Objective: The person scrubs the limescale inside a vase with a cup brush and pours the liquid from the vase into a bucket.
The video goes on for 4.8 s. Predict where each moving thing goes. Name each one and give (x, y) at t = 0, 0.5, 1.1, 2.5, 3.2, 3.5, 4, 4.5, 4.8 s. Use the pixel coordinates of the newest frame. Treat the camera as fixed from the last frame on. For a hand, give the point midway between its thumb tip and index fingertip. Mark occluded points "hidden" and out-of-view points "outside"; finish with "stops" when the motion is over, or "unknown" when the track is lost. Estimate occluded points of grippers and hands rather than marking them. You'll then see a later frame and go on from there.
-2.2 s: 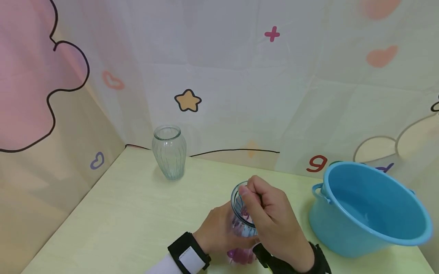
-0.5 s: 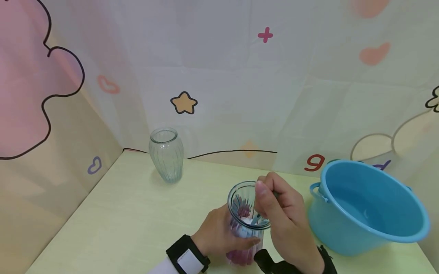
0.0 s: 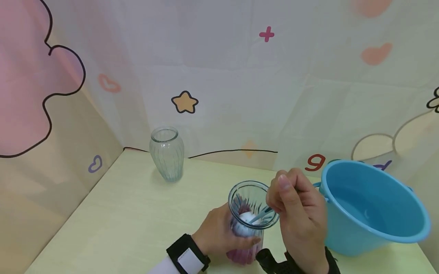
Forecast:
cup brush with blue handle and white head: (257, 218) (251, 218) (244, 218) (254, 217) (248, 216) (246, 218) (245, 225) (245, 222) (249, 220)
right hand: (278, 187) (254, 187) (243, 193) (269, 185) (255, 189) (247, 192) (241, 200) (242, 198) (246, 194)

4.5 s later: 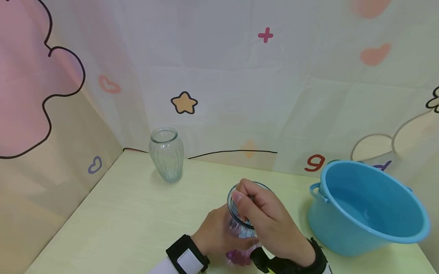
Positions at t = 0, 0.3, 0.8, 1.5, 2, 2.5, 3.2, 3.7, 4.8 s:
cup brush with blue handle and white head: (244, 223) (248, 220) (255, 216) (255, 215) (251, 215) (245, 219) (243, 222) (251, 215) (253, 216)
right hand: (241, 198) (245, 195) (274, 186) (280, 185) (261, 188) (244, 199) (243, 201) (258, 197) (268, 202)

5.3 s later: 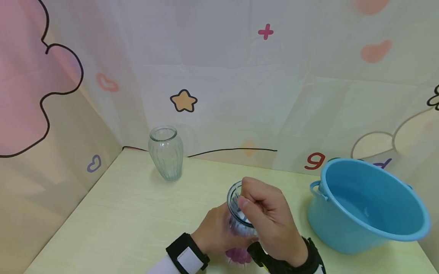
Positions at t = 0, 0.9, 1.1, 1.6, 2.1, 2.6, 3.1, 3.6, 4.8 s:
cup brush with blue handle and white head: (244, 217) (244, 219) (247, 219) (250, 216) (253, 216) (246, 216) (249, 210) (251, 207) (258, 218)
right hand: (248, 201) (246, 197) (246, 197) (257, 199) (267, 201) (252, 205) (239, 212) (240, 205) (277, 206)

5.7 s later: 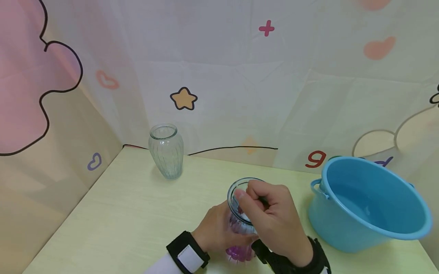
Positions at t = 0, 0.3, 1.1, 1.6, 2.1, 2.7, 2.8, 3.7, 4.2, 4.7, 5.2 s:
cup brush with blue handle and white head: (245, 217) (241, 223) (248, 216) (251, 215) (246, 217) (242, 225) (241, 225) (241, 226) (244, 222) (253, 213) (246, 216)
right hand: (250, 198) (240, 198) (249, 196) (254, 193) (247, 198) (235, 194) (234, 194) (235, 193) (243, 195) (259, 191) (252, 196)

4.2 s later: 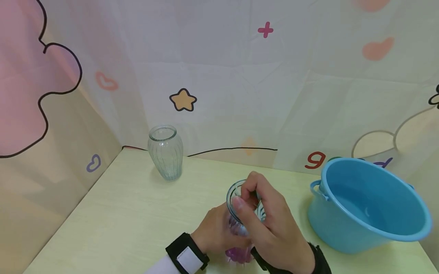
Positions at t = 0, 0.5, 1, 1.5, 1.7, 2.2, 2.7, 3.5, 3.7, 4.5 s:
cup brush with blue handle and white head: (243, 225) (252, 216) (245, 218) (245, 225) (243, 227) (239, 228) (239, 229) (252, 218) (252, 218) (238, 229)
right hand: (242, 197) (258, 193) (252, 198) (240, 193) (238, 193) (236, 200) (235, 198) (253, 192) (252, 192) (233, 197)

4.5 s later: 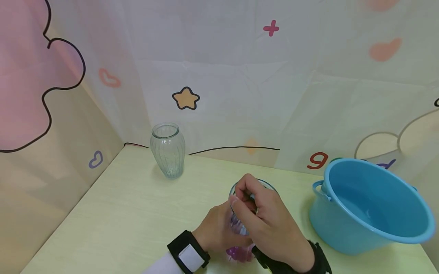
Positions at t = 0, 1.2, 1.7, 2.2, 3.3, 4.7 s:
cup brush with blue handle and white head: (241, 228) (242, 230) (241, 230) (241, 231) (249, 219) (246, 220)
right hand: (236, 196) (235, 198) (234, 199) (234, 200) (246, 188) (243, 185)

